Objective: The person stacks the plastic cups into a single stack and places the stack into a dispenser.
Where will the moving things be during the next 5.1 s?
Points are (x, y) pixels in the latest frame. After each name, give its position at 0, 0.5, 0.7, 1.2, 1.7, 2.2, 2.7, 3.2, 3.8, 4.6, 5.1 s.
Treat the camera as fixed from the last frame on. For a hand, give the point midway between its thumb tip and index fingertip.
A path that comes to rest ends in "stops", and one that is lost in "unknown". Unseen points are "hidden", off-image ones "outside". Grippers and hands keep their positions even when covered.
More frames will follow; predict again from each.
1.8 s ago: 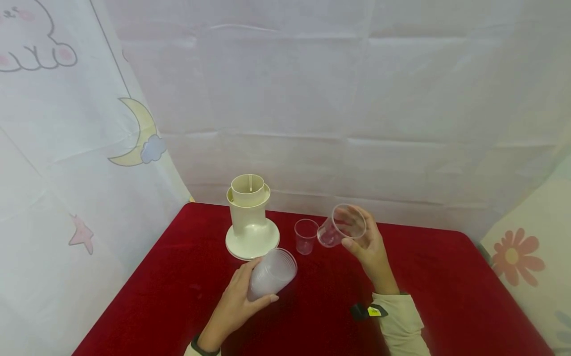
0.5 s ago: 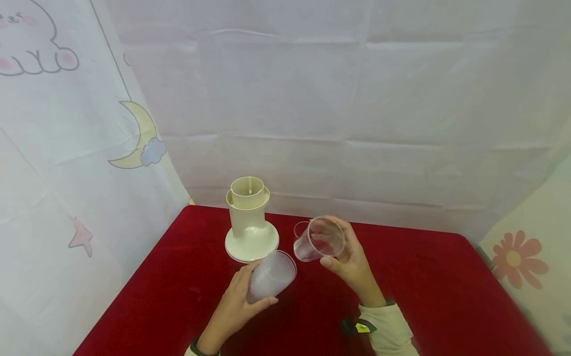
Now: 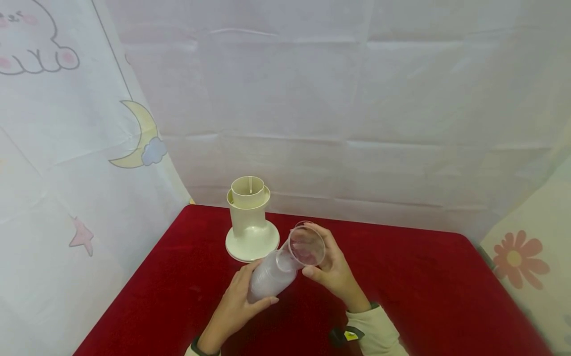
clear plastic cup: (300, 249) (291, 256) (288, 257) (281, 266) hidden hidden hidden hidden hidden hidden hidden
right hand: (310, 247) (299, 252) (296, 254) (290, 262) (291, 267) (299, 258) (315, 246) (319, 241) (324, 236) (329, 230) (332, 229)

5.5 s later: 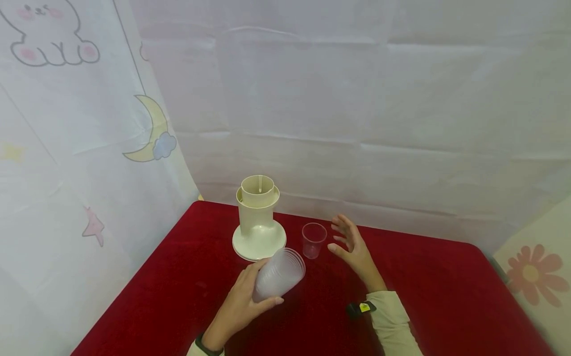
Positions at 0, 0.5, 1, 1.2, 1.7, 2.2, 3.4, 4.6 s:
clear plastic cup: (313, 240) (313, 240) (313, 240) (313, 240) (313, 240) (313, 239) (314, 236) (320, 230)
right hand: (341, 231) (339, 231) (334, 232) (332, 232) (329, 234) (324, 236) (322, 233) (330, 226)

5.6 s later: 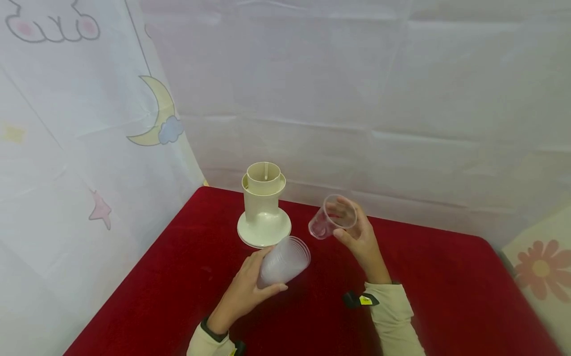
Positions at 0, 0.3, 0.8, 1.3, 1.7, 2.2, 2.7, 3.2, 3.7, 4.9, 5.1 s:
clear plastic cup: (332, 218) (334, 218) (332, 223) (318, 232) (303, 242) (294, 252) hidden hidden hidden hidden hidden
left hand: (287, 267) (288, 268) (288, 269) (287, 269) (287, 268) (287, 268) (287, 269) (286, 269) (285, 268) (289, 257) (288, 253)
right hand: (342, 215) (344, 216) (344, 221) (327, 229) (311, 239) (304, 250) (301, 256) (294, 263) (287, 270) (297, 251) (299, 249)

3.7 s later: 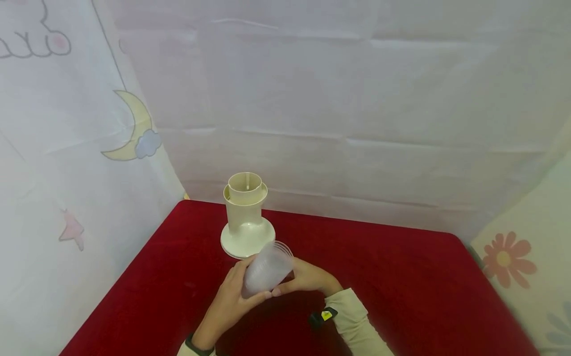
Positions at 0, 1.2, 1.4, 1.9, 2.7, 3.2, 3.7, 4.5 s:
stack of translucent plastic cups: (268, 270) (271, 263) (272, 262) (272, 256) (272, 250) (272, 242) (270, 226) (266, 203)
left hand: (270, 276) (274, 264) (272, 261) (271, 254) (272, 247) (273, 237) (272, 222) (269, 199)
right hand: (272, 278) (281, 258) (283, 256) (284, 250) (284, 244) (285, 235) (283, 218) (279, 195)

